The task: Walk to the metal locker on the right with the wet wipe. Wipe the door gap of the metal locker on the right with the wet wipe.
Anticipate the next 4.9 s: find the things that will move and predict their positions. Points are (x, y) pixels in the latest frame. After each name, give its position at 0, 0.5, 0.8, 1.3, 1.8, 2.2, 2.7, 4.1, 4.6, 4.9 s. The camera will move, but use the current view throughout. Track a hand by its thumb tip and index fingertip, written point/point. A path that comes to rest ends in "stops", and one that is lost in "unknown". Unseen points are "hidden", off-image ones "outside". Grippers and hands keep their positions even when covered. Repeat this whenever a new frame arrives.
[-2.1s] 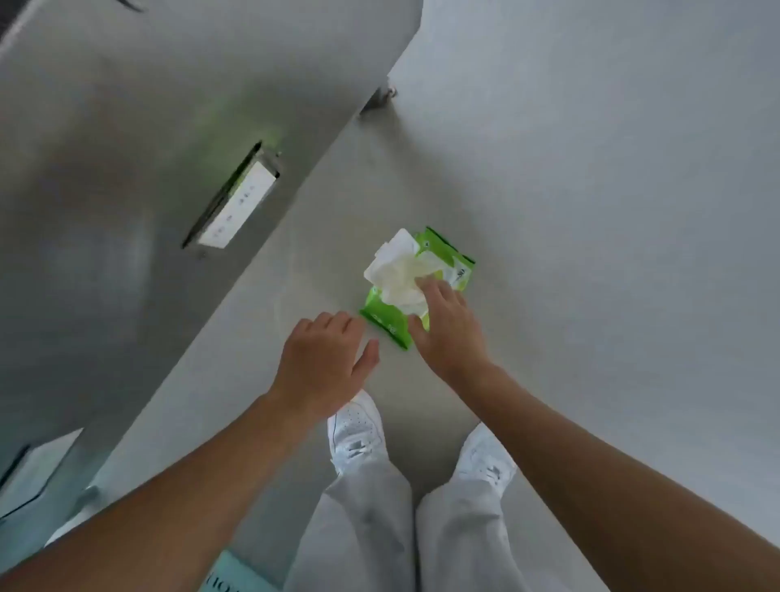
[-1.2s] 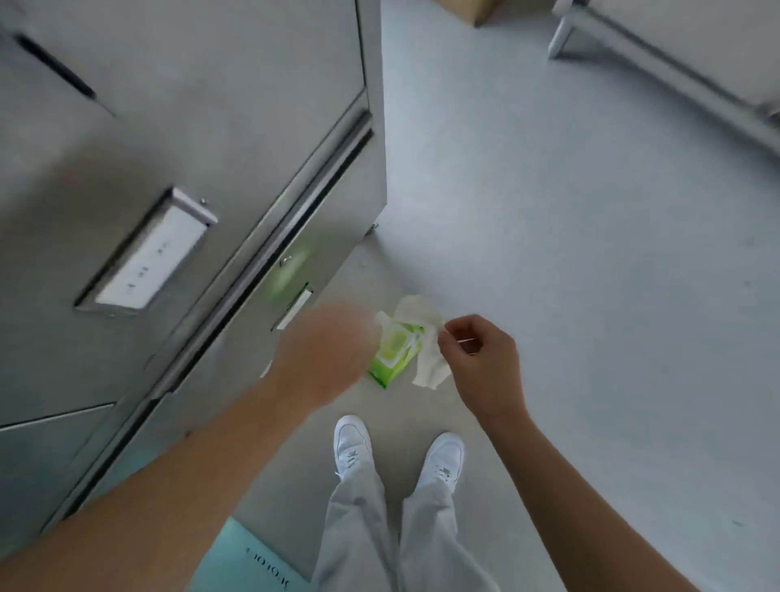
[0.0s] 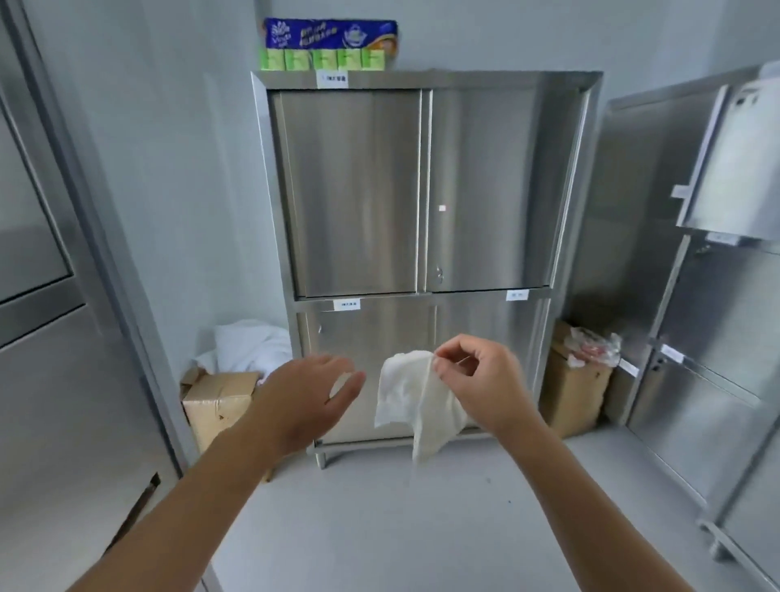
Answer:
white wet wipe: (418, 397) (654, 462) (696, 462) (627, 399) (707, 352) outside outside outside outside outside
left hand: (360, 374)/(352, 387) (590, 413)/(570, 422) (629, 404)/(604, 408) (597, 361)/(580, 372) (691, 310)/(682, 327) (768, 280)/(763, 290) outside outside outside outside
right hand: (435, 362)/(436, 366) (674, 427)/(673, 431) (698, 422)/(698, 424) (643, 378)/(643, 378) (740, 346)/(735, 342) outside outside outside outside outside

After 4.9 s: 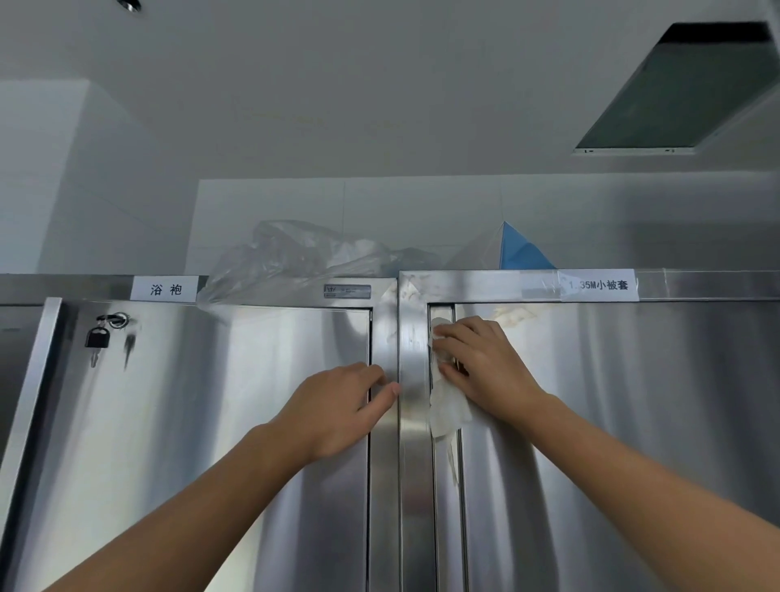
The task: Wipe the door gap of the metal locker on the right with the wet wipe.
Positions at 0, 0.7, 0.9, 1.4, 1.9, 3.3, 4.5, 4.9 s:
white wet wipe: (446, 397) (431, 378) (428, 363) (431, 367) (431, 413) (436, 508) outside (440, 574)
left hand: (397, 385)/(384, 396) (399, 379)/(387, 391) (399, 378)/(393, 389) (399, 386)/(393, 392) (385, 431)/(372, 436) (403, 495)/(377, 496) outside outside
right hand: (447, 361)/(438, 350) (441, 344)/(442, 339) (448, 337)/(439, 322) (444, 338)/(438, 333) (448, 383)/(444, 381) (446, 456)/(444, 457) outside (453, 514)/(447, 511)

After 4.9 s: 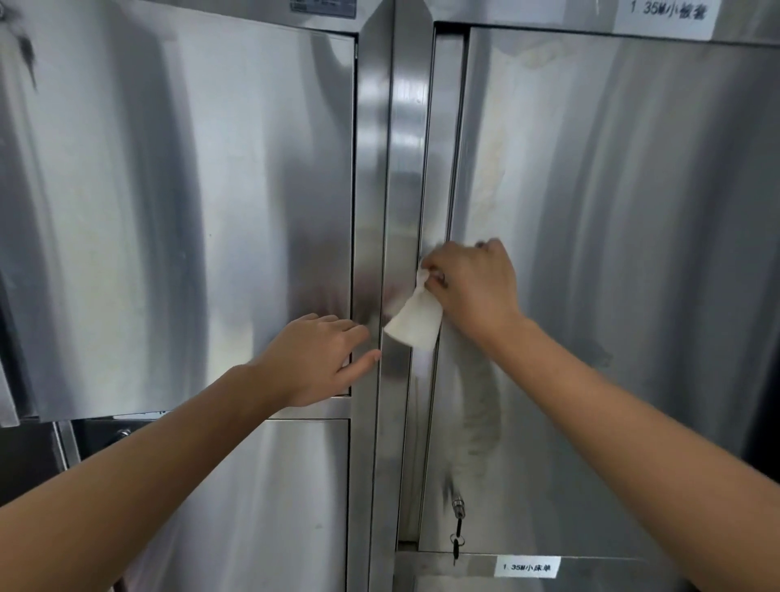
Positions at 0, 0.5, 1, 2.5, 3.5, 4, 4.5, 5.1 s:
white wet wipe: (417, 317) (408, 380) (403, 481) (387, 530) (395, 573) (397, 492) (403, 529) (401, 513)
left hand: (375, 351)/(356, 352) (361, 374)/(337, 381) (374, 418)/(360, 417) (360, 520)/(346, 521) (346, 532)/(333, 530) (356, 481)/(343, 485) (352, 502)/(343, 505) (344, 507)/(338, 511)
right hand: (435, 272)/(429, 271) (425, 349)/(421, 339) (415, 444)/(414, 438) (410, 500)/(408, 492) (423, 547)/(420, 532) (415, 468)/(418, 454) (411, 518)/(412, 515) (412, 498)/(416, 487)

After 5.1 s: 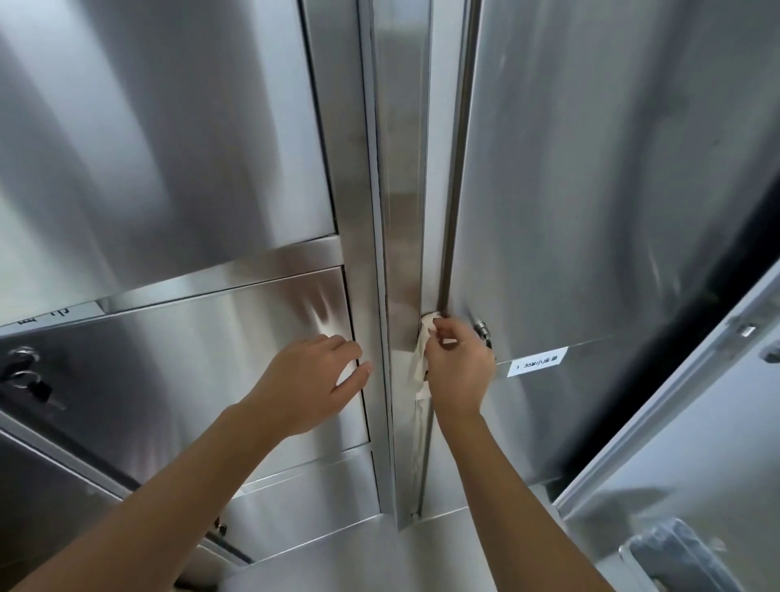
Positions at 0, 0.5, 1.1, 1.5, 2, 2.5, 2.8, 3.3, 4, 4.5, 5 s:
white wet wipe: (423, 350) (423, 315) (443, 132) (497, 7) outside outside (502, 7) (481, 178) (451, 340) (439, 389) (417, 404)
left hand: (365, 362)/(354, 366) (366, 306)/(354, 313) (364, 116)/(346, 149) outside outside outside outside (371, 103)/(354, 125) (366, 269)/(355, 264) (366, 330)/(348, 329) (355, 336)/(341, 334)
right hand: (432, 334)/(433, 322) (438, 297)/(437, 283) (470, 80)/(453, 38) outside outside outside outside (487, 105)/(450, 95) (452, 287)/(434, 272) (462, 349)/(442, 340) (445, 378)/(431, 372)

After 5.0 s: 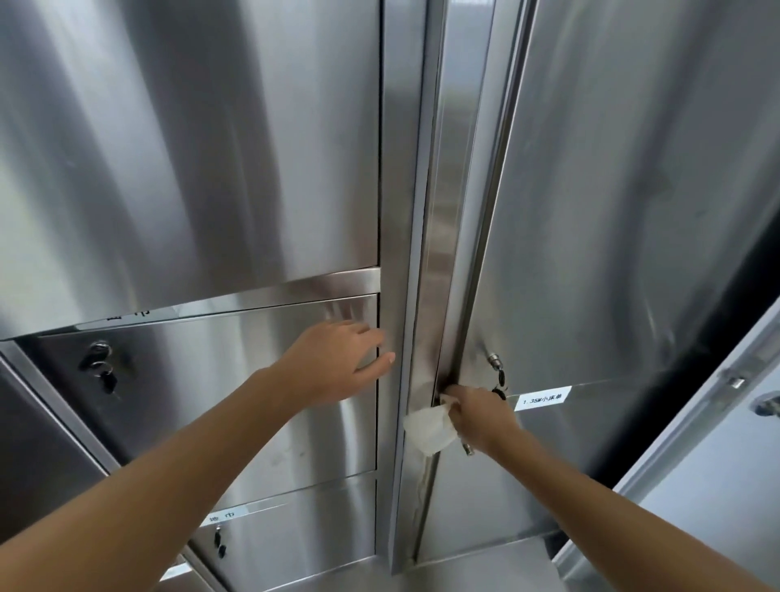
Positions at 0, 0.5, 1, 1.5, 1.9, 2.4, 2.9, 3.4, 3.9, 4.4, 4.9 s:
white wet wipe: (431, 427) (445, 309) (466, 139) (476, 126) (480, 96) (457, 192) (446, 289) (431, 368) (426, 432) (437, 445) (443, 470)
left hand: (391, 353)/(374, 352) (424, 259)/(402, 257) (468, 74)/(425, 90) (504, 63)/(437, 81) (508, 37)/(438, 64) (474, 163)/(416, 171) (442, 272)/(405, 271) (421, 332)/(394, 332) (409, 389)/(386, 392) (410, 410)/(392, 407) (413, 433)/(398, 434)
right hand: (460, 404)/(445, 398) (475, 291)/(471, 275) (505, 98)/(501, 64) (503, 99)/(511, 36) (512, 74)/(507, 14) (478, 163)/(479, 111) (455, 268)/(466, 226) (444, 347)/(448, 319) (439, 415)/(431, 395) (452, 417)/(441, 408) (460, 445)/(464, 435)

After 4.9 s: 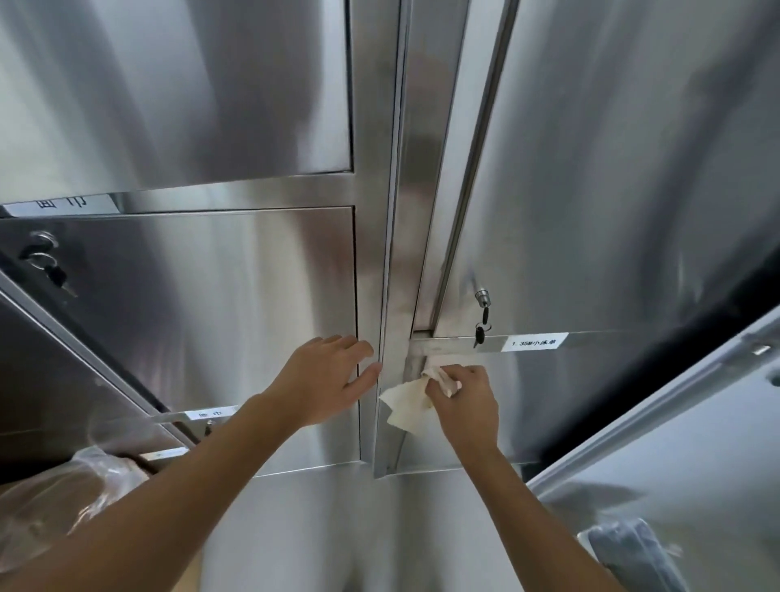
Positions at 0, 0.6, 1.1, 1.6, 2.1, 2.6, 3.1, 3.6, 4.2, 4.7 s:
white wet wipe: (412, 400) (446, 498) (444, 569) (410, 507) (410, 430) (410, 434) (410, 436) (410, 418) (409, 379) (397, 381)
left hand: (377, 362)/(366, 360) (406, 487)/(381, 478) (396, 559)/(370, 558) (381, 508)/(370, 495) (376, 441)/(366, 431) (377, 435)/(367, 424) (386, 423)/(378, 399) (384, 409)/(378, 392) (379, 409)/(369, 394) (375, 419)/(366, 401)
right hand: (433, 379)/(440, 369) (461, 471)/(464, 472) (458, 540)/(462, 547) (422, 494)/(423, 496) (419, 422)/(421, 424) (420, 423)/(423, 430) (420, 423)/(421, 427) (418, 405)/(424, 405) (416, 363)/(411, 360) (404, 376)/(407, 357)

